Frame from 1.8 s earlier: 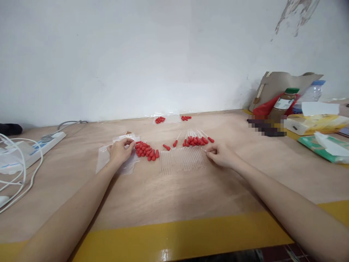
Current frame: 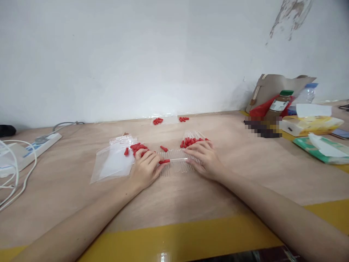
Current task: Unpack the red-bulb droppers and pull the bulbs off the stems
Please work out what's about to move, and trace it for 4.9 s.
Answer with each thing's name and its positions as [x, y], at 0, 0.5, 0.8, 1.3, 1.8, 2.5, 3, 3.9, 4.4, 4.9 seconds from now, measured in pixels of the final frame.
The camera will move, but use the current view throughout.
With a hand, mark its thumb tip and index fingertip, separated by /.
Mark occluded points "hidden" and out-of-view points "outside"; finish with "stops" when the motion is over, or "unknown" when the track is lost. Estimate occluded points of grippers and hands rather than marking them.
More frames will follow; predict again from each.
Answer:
red rubber bulb: [165, 162] [169, 168] [159, 163] [131, 139] [134, 145] hidden hidden hidden hidden hidden
clear dropper stem: [179, 159] [179, 167] [195, 160] [207, 150] [203, 156] hidden hidden hidden hidden hidden
red rubber bulb: [182, 145] [182, 145] [182, 145] [182, 145] [182, 145] [182, 145] [185, 137] [171, 160] [172, 168] [129, 137]
clear dropper stem: hidden hidden hidden hidden hidden hidden hidden [183, 161] [182, 167] [201, 148]
left hand: [165, 163]/[162, 163] [169, 167]/[169, 168] [159, 163]/[162, 163] [130, 142]/[130, 138] [134, 140]/[135, 142] [151, 142]/[151, 143] [192, 143]/[189, 139] [168, 162]/[172, 157] [169, 168]/[171, 170] [129, 141]/[131, 135]
right hand: [188, 159]/[185, 152] [184, 167]/[183, 169] [193, 158]/[192, 161] [210, 152]/[213, 157] [204, 154]/[204, 156] [202, 153]/[201, 153] [205, 145]/[205, 152] [187, 162]/[183, 160] [192, 163]/[190, 167] [206, 151]/[202, 149]

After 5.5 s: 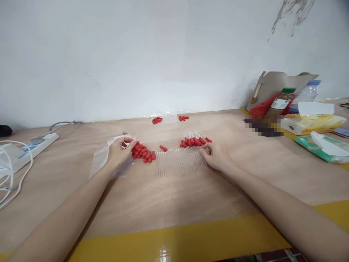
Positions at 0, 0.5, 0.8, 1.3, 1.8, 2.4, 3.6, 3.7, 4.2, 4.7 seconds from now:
red rubber bulb: [182, 143] [182, 143] [182, 138] [165, 151] [167, 161] [169, 170] [127, 137] [123, 136] [135, 135] [145, 143]
clear dropper stem: hidden hidden hidden [176, 143] [181, 159] [179, 168] [209, 152] [207, 155] [205, 158] hidden
left hand: [135, 141]/[134, 142] [177, 145]/[173, 146] [191, 140]/[184, 144] [163, 154]/[161, 155] [161, 163]/[161, 165] [169, 170]/[169, 171] [128, 142]/[128, 136] [125, 140]/[123, 135] [135, 136]/[133, 134] [147, 139]/[143, 142]
right hand: [202, 150]/[202, 150] [202, 151]/[201, 152] [203, 148]/[203, 149] [205, 143]/[205, 145] [186, 165]/[183, 155] [185, 167]/[183, 170] [211, 152]/[212, 155] [208, 153]/[209, 156] [202, 153]/[202, 151] [203, 151]/[203, 152]

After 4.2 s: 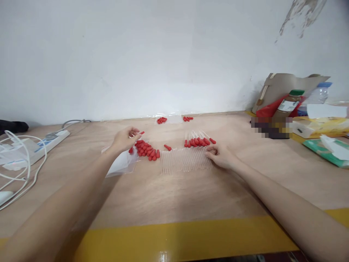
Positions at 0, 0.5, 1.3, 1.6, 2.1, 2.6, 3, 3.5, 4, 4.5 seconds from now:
red rubber bulb: [141, 133] [151, 141] stops
red rubber bulb: hidden [186, 144] [179, 137] [176, 133] [163, 153] [173, 162] [176, 169] [157, 146] [156, 148] [170, 156]
clear dropper stem: hidden hidden hidden [179, 123] [175, 145] [182, 162] [185, 169] [226, 146] [216, 157] hidden
red rubber bulb: hidden hidden hidden hidden [171, 139] [165, 135] stops
left hand: [141, 134]/[139, 133] [152, 137]/[149, 141] [190, 142]/[184, 144] [176, 137]/[174, 140] [162, 156]/[165, 152] [172, 163]/[173, 161] [168, 170]/[176, 172] [153, 149]/[159, 146] [154, 151]/[159, 147] [166, 159]/[169, 154]
right hand: [206, 153]/[206, 152] [207, 151]/[207, 152] [210, 148]/[208, 151] [208, 148]/[205, 149] [209, 146]/[207, 149] [187, 164]/[183, 161] [188, 169]/[189, 172] [230, 146]/[232, 150] [215, 156]/[216, 152] [205, 148]/[206, 149]

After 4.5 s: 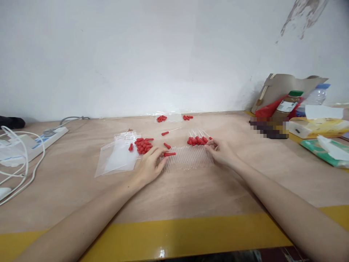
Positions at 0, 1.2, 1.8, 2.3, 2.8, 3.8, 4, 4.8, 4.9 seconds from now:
red rubber bulb: [170, 154] [213, 149] stops
red rubber bulb: [165, 133] [166, 132] [167, 156] [175, 162] [175, 166] [141, 137] [139, 142] hidden hidden
clear dropper stem: [175, 130] [174, 129] [182, 154] [183, 163] [183, 166] [201, 152] [198, 156] hidden hidden
red rubber bulb: hidden hidden hidden hidden hidden [189, 141] [189, 141] [188, 134] [188, 135]
left hand: [166, 157]/[169, 152] [165, 133]/[163, 134] [166, 159]/[166, 157] [176, 164]/[176, 162] [173, 166]/[174, 168] [141, 139]/[138, 133] [142, 140]/[140, 138] [197, 140]/[187, 139] [200, 140]/[189, 140]
right hand: [204, 147]/[205, 147] [212, 144]/[214, 150] [193, 154]/[190, 147] [188, 163]/[186, 164] [189, 165]/[190, 169] [203, 151]/[200, 151] [199, 154]/[197, 152] [217, 134]/[216, 143] [217, 136]/[216, 144]

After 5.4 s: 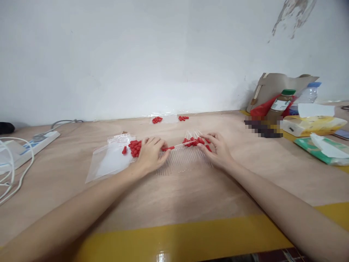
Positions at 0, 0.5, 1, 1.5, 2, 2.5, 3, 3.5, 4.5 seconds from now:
red rubber bulb: [208, 148] [208, 148] [208, 148] hidden hidden hidden [215, 146] [217, 148] [220, 151]
red rubber bulb: [170, 148] [168, 161] [171, 165] [164, 167] [130, 134] [139, 141] hidden hidden hidden
clear dropper stem: [184, 144] [179, 161] [178, 166] [195, 151] [198, 146] [196, 155] hidden hidden hidden
red rubber bulb: hidden hidden hidden hidden hidden hidden [184, 142] [180, 135] hidden
left hand: [169, 149]/[168, 149] [167, 163]/[166, 162] [170, 165]/[170, 167] [161, 167]/[165, 166] [129, 138]/[128, 130] [138, 143]/[138, 141] [129, 134]/[127, 133] [183, 138]/[179, 140] unknown
right hand: [200, 145]/[199, 138] [184, 161]/[180, 159] [183, 165]/[184, 167] [198, 151]/[197, 152] [203, 149]/[198, 147] [198, 155]/[195, 155] [205, 140]/[208, 151] [207, 139]/[210, 151] [217, 143]/[223, 144]

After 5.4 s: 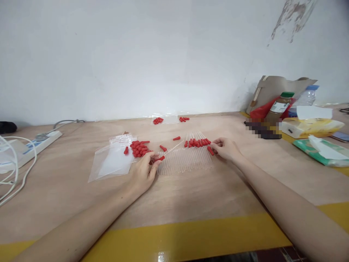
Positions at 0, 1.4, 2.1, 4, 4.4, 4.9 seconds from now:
red rubber bulb: [161, 159] [146, 148] [128, 143] hidden hidden hidden
clear dropper stem: [174, 148] [195, 148] [195, 155] hidden hidden hidden
red-bulb dropper: hidden hidden [187, 141] [186, 135] [172, 145] [171, 156]
left hand: [158, 161]/[159, 157] [142, 152]/[147, 146] [129, 147]/[124, 143] [191, 140]/[187, 142] [166, 149]/[163, 147] [165, 159]/[165, 157]
right hand: [211, 145]/[212, 146] [200, 148]/[196, 148] [193, 154]/[195, 153] [214, 137]/[212, 139] [213, 137]/[214, 141] [201, 144]/[199, 145]

